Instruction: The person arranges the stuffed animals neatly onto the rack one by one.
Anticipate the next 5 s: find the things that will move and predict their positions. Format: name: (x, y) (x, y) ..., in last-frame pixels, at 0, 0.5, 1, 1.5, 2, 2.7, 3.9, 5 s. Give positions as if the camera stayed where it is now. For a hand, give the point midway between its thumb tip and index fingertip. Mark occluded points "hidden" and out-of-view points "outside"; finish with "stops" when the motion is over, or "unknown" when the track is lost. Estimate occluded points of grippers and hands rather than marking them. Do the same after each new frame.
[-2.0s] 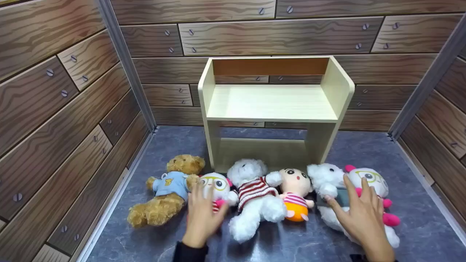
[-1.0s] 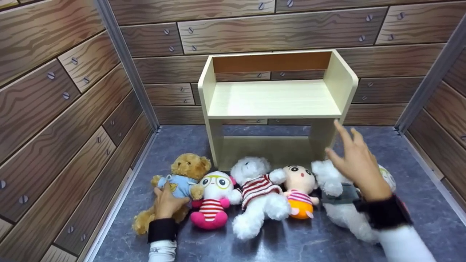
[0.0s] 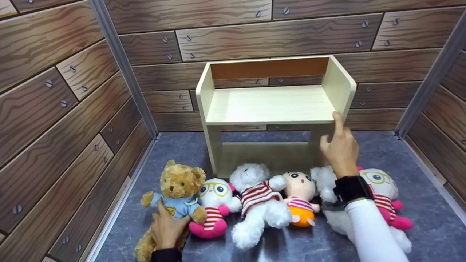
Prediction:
brown teddy bear in blue shirt: (175, 207) (174, 210) (168, 212) (169, 212) (177, 211) (190, 207) (201, 194) (215, 176)
left hand: (182, 208) (182, 211) (175, 214) (176, 214) (185, 213) (201, 210) (211, 194) (222, 175)

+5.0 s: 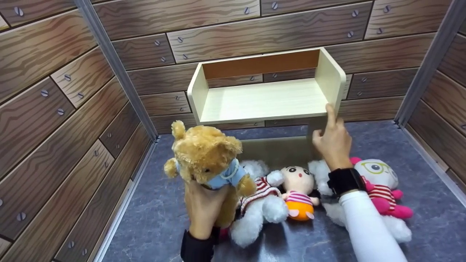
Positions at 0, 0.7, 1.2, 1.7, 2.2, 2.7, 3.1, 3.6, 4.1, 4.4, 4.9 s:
brown teddy bear in blue shirt: (210, 175) (213, 161) (217, 151) (220, 141) (221, 131) (221, 125) (220, 120) (221, 111) (221, 104) (223, 101) (227, 93)
left hand: (217, 173) (220, 161) (224, 152) (226, 141) (227, 132) (227, 127) (229, 122) (229, 112) (230, 106) (232, 104) (235, 101)

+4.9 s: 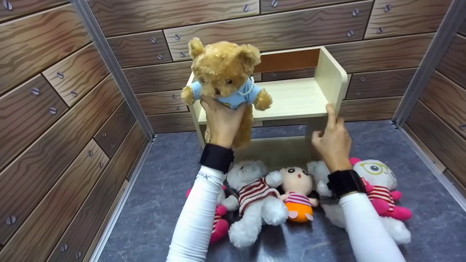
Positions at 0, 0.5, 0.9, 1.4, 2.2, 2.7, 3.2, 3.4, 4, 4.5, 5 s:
brown teddy bear in blue shirt: (226, 92) (224, 84) (222, 79) (221, 72) (223, 72) stops
left hand: (234, 100) (232, 93) (229, 88) (228, 81) (229, 79) (229, 79) (229, 78) (229, 77) (231, 77) (230, 80) (239, 90)

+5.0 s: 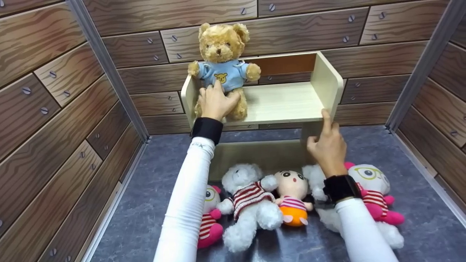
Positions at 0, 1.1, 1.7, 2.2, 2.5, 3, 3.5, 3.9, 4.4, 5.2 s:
white teddy bear in red striped sweater: (250, 198) (250, 198) (250, 198) (250, 198) (250, 198) (250, 198) (250, 198) (250, 198) (253, 203) (257, 205)
left hand: (236, 93) (244, 95) (240, 99) (241, 105) (245, 111) (235, 117) (232, 114) stops
right hand: (323, 127) (323, 127) (323, 128) (324, 127) (324, 127) (324, 127) (315, 138) (253, 180) (250, 202) (264, 205)

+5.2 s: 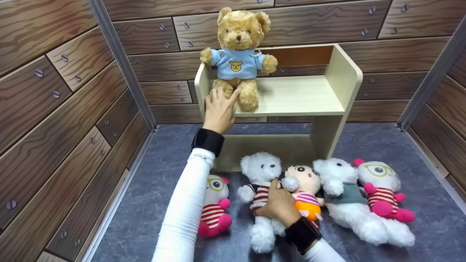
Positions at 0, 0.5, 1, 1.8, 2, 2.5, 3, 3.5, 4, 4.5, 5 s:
white teddy bear in red striped sweater: (265, 197) (268, 199) (271, 200) (277, 201) (283, 201) (290, 200) (303, 188) (312, 159) (313, 125) (308, 92) (299, 80)
left hand: (244, 105) (259, 96) (255, 80) (250, 77) (249, 78) (248, 80) (247, 82) (247, 83) (249, 85) (249, 89) (249, 90)
right hand: (272, 197) (276, 198) (276, 201) (281, 200) (286, 202) (293, 204) (305, 190) (311, 165) (310, 130) (306, 99) (301, 85)

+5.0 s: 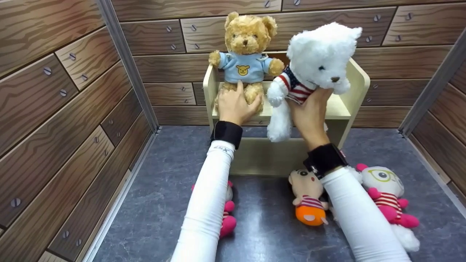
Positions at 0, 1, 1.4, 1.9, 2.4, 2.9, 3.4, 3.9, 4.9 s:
white teddy bear in red striped sweater: (307, 84) (313, 68) (308, 64) (307, 61) (292, 64) stops
left hand: (256, 93) (256, 93) (256, 94) (256, 94) (260, 96) (262, 98) (262, 99) (262, 99) (243, 70)
right hand: (309, 89) (319, 73) (313, 69) (313, 68) (300, 72) (292, 75) (288, 74) (288, 75) (290, 78)

